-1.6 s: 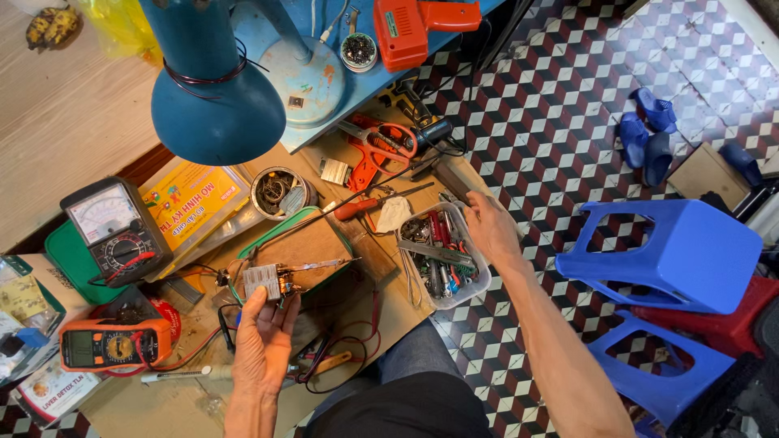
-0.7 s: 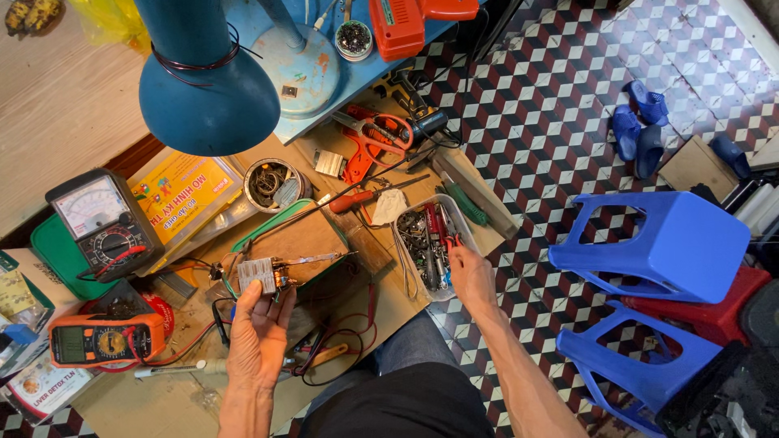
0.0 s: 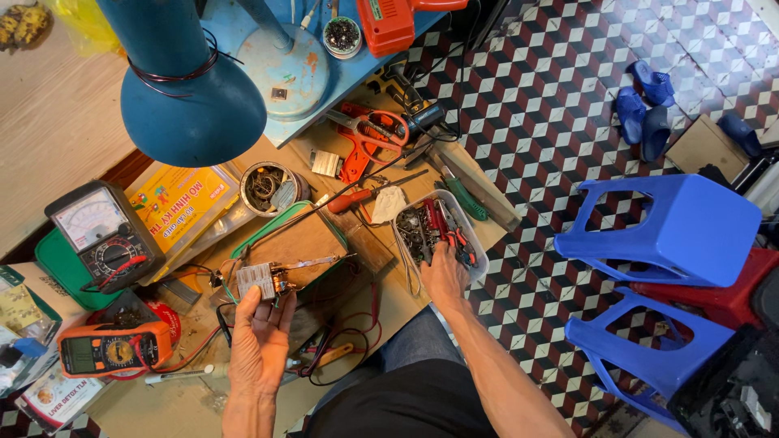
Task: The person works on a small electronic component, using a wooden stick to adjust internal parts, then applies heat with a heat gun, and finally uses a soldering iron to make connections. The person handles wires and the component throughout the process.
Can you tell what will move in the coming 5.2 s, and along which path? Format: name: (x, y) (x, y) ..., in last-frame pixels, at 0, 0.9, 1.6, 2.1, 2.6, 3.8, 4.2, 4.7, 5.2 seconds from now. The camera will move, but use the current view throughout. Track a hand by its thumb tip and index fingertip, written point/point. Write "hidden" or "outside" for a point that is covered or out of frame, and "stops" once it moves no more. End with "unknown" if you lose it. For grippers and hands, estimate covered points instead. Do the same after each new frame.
small metal transformer with wires: (259, 281) (257, 287) (258, 286) (257, 285) (258, 286) (265, 289) (274, 288) (269, 281) (270, 267)
bunch of red capacitors with wires: (447, 234) (436, 219) (500, 231) (428, 224) (431, 247) stops
left hand: (254, 293)/(259, 284) (253, 299)/(257, 289) (255, 298)/(258, 288) (252, 296)/(254, 288) (253, 298)/(258, 290) (259, 301)/(264, 290) (265, 302)/(272, 292) (263, 294)/(267, 281) (268, 282)/(273, 272)
right hand: (424, 262)/(437, 250) (424, 230)/(452, 224) (493, 235)/(496, 243) (415, 236)/(435, 239) (458, 236)/(457, 242) (451, 250)/(451, 254) (470, 244)/(475, 244) (467, 246)/(471, 245) (424, 253)/(425, 218)

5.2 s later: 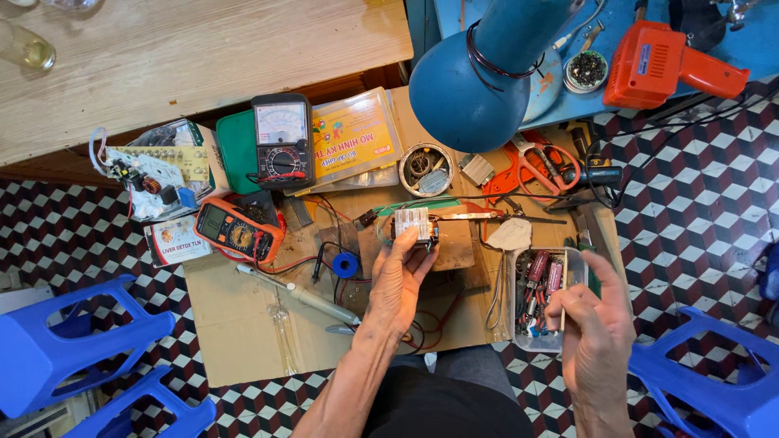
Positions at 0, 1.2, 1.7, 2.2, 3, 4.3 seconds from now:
small metal transformer with wires: (414, 225) (422, 222) (419, 211) (411, 200) (413, 209) (420, 216)
thin wooden stick: (564, 304) (500, 231) (492, 227) (483, 213) (476, 217) (476, 228)
left hand: (408, 237)/(411, 230) (424, 232)/(421, 213) (422, 222)/(423, 209) (414, 212)/(412, 191) (413, 226)/(405, 198) (417, 228)/(418, 205)
right hand: (570, 294)/(584, 261) (482, 229)/(488, 222) (470, 220)/(477, 216) (463, 211)/(466, 205) (458, 217)/(460, 212) (466, 227)/(462, 226)

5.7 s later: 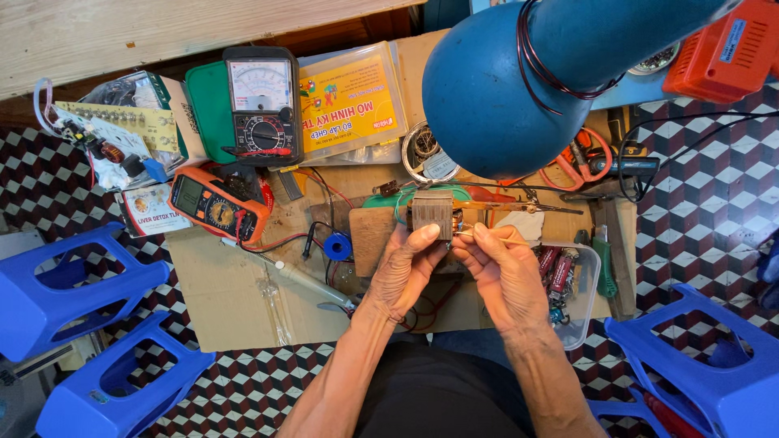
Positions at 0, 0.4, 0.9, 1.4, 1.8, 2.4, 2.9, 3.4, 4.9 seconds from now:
thin wooden stick: (497, 237) (497, 238) (498, 252) (491, 252) (493, 254) (491, 251) (485, 252) (486, 252) (485, 246)
right hand: (487, 231)/(484, 234) (487, 229)/(482, 232) (476, 240)/(467, 232) (465, 235)/(459, 229) (466, 235)/(458, 231) (462, 235)/(467, 234) (462, 235)/(458, 232) (463, 235)/(456, 231) (471, 234)/(461, 234)

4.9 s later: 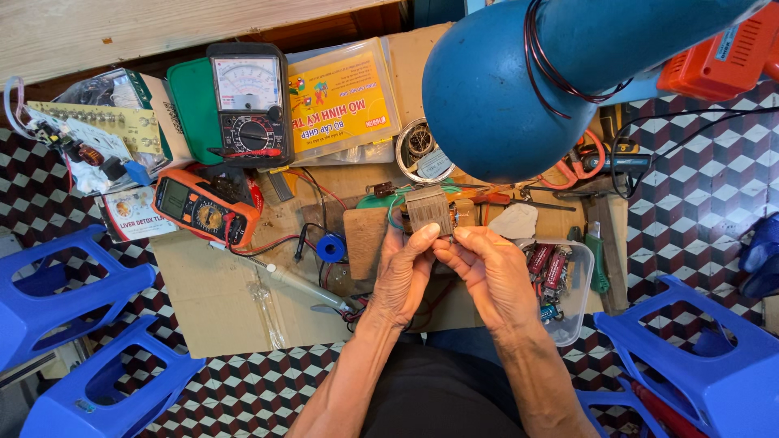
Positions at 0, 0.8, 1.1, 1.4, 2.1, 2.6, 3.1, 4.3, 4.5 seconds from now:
thin wooden stick: (482, 245) (486, 245) (485, 248) (486, 250) (482, 246) (483, 246) (485, 246) (487, 229) (486, 228)
right hand: (469, 232)/(458, 233) (461, 235)/(453, 233) (462, 235)/(454, 233) (461, 234)/(454, 230) (458, 235)/(452, 232) (459, 236)/(453, 231) (456, 232)/(450, 229) (463, 215)/(458, 219) (462, 214)/(459, 218)

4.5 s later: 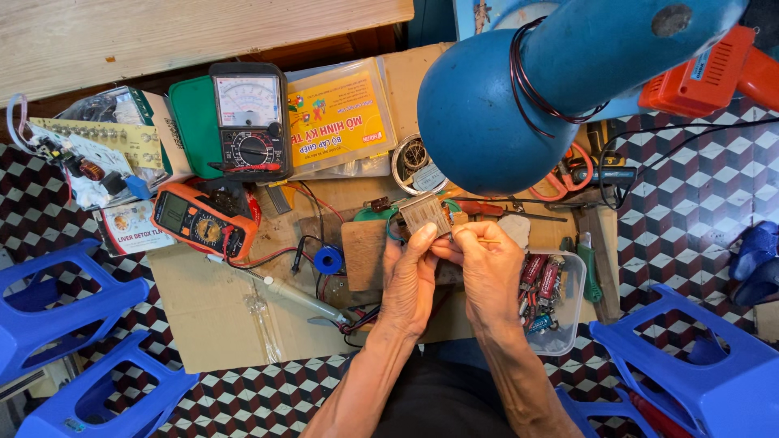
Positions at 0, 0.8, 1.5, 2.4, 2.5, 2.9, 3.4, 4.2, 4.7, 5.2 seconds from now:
small metal transformer with wires: (425, 218) (421, 214) (423, 215) (422, 211) (419, 211) (416, 195) (399, 205) (410, 203) (416, 200) (417, 199)
thin wooden stick: (482, 240) (480, 254) (464, 252) hidden hidden hidden hidden hidden hidden hidden
red soldering gun: (702, 73) (702, 73) (702, 73) (702, 73) (702, 73) (702, 73) (708, 64) (771, 149) (765, 145) (757, 141)
left hand: (428, 231)/(414, 206) (423, 228)/(416, 205) (425, 230)/(416, 204) (423, 225)/(415, 200) (417, 229)/(411, 204) (415, 209)/(410, 184) (398, 210)/(394, 190) (408, 217)/(405, 192) (413, 214)/(412, 190) (416, 213)/(414, 186)
right hand: (459, 227)/(455, 230) (454, 232)/(459, 222) (452, 232)/(460, 222) (514, 260)/(514, 251) (526, 276)/(525, 266) (666, 240)/(646, 240) (724, 97)/(772, 35) (681, 166)/(674, 160) (684, 148)/(673, 149) (672, 143)/(665, 140)

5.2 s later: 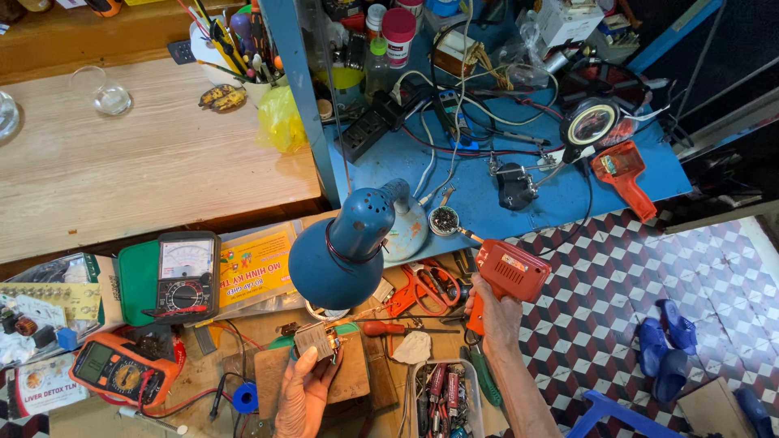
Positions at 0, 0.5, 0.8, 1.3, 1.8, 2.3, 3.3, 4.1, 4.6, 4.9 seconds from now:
red soldering gun: (511, 270) (507, 274) (507, 277) (507, 279) (505, 275) (531, 294) (453, 365) (447, 365) stops
right hand: (476, 278)/(476, 278) (472, 283)/(475, 284) (472, 285)/(473, 286) (471, 287)/(473, 288) (468, 283)/(471, 285) (485, 308)/(490, 298) (421, 396)/(420, 393) (416, 395)/(414, 392) stops

